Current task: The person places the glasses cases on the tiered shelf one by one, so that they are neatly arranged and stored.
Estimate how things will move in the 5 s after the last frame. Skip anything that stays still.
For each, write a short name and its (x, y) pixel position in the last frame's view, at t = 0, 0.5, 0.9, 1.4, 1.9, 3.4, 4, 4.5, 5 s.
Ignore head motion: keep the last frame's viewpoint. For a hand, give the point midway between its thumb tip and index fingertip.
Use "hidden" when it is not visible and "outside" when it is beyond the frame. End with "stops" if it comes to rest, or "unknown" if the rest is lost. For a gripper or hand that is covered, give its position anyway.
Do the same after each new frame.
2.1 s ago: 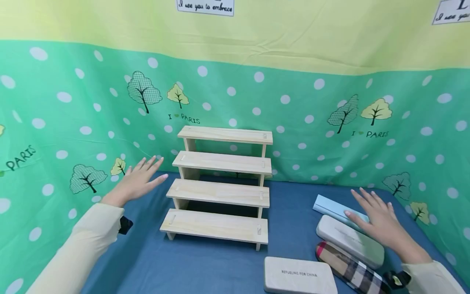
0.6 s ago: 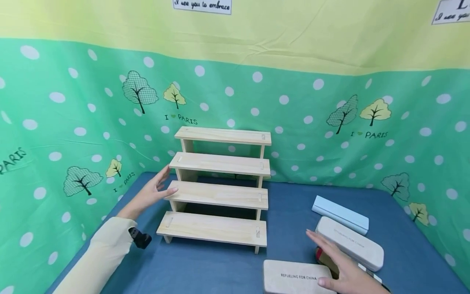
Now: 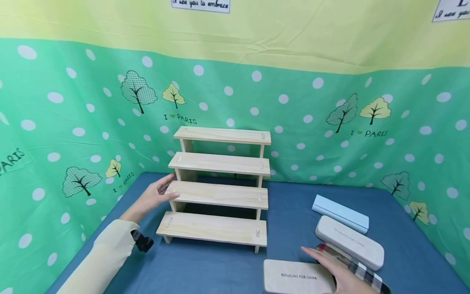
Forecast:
wooden four-tier shelf: (219, 185) (219, 185) (219, 186) (219, 186) (219, 185) (262, 188) stops
off-white glasses case with dark lettering: (299, 278) (299, 278) (299, 278) (299, 277) (299, 277) (296, 265) (295, 235) (290, 209) (285, 184)
left hand: (171, 184) (173, 185) (173, 186) (174, 186) (174, 185) (217, 189) stops
right hand: (307, 267) (308, 273) (310, 279) (309, 279) (309, 279) (307, 266) (304, 236) (300, 209) (295, 182)

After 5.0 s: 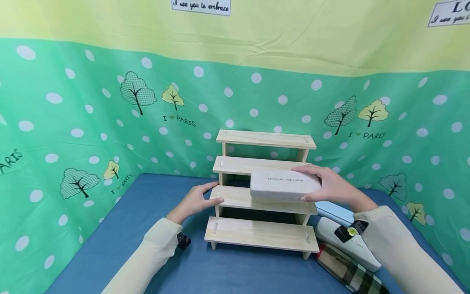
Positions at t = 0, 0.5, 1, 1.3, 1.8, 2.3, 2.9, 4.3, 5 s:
off-white glasses case with dark lettering: (285, 185) (280, 162) (277, 145) (274, 139) (270, 135) stops
right hand: (295, 184) (289, 159) (285, 144) (284, 138) (278, 133) (276, 133) (279, 130) (328, 180) (336, 225)

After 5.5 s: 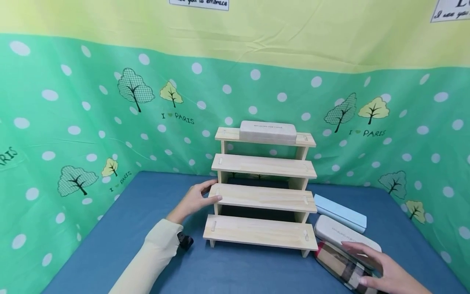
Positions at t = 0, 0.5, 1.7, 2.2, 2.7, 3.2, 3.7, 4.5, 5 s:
plaid glasses case: (350, 269) (350, 268) (349, 268) (351, 265) (355, 247) (358, 231) (335, 205) (295, 179) (282, 164)
right hand: (348, 255) (369, 273) stops

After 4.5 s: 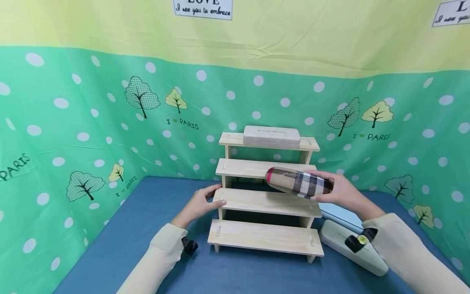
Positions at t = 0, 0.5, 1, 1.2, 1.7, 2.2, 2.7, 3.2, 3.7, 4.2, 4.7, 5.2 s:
plaid glasses case: (299, 183) (285, 168) (275, 165) stops
right hand: (306, 184) (292, 169) (282, 165) (281, 164) (278, 164) (279, 163) (280, 164) (283, 163) (296, 164) (313, 171) (336, 191) (344, 215)

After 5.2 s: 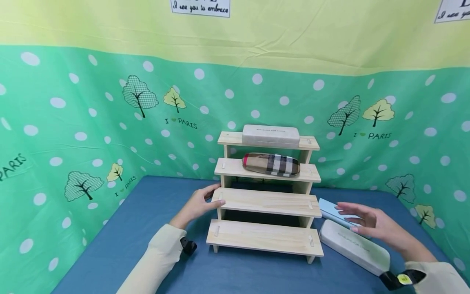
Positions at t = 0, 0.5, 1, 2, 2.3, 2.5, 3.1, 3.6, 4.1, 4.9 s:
white glasses case with faint lettering: (355, 247) (355, 247) (355, 247) (356, 250) (356, 250) (356, 250) (354, 245) (352, 245) (351, 239) (351, 215)
right hand: (345, 215) (357, 233) (368, 239) (367, 248) (368, 249) (369, 251) (370, 248) (371, 246) (375, 240) (376, 216)

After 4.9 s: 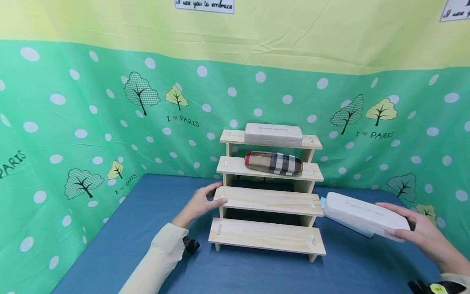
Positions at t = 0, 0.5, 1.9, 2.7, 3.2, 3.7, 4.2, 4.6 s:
white glasses case with faint lettering: (366, 216) (348, 208) (290, 200) (275, 196) (273, 196) (269, 195) stops
right hand: (379, 215) (359, 208) (301, 198) (286, 194) (283, 195) stops

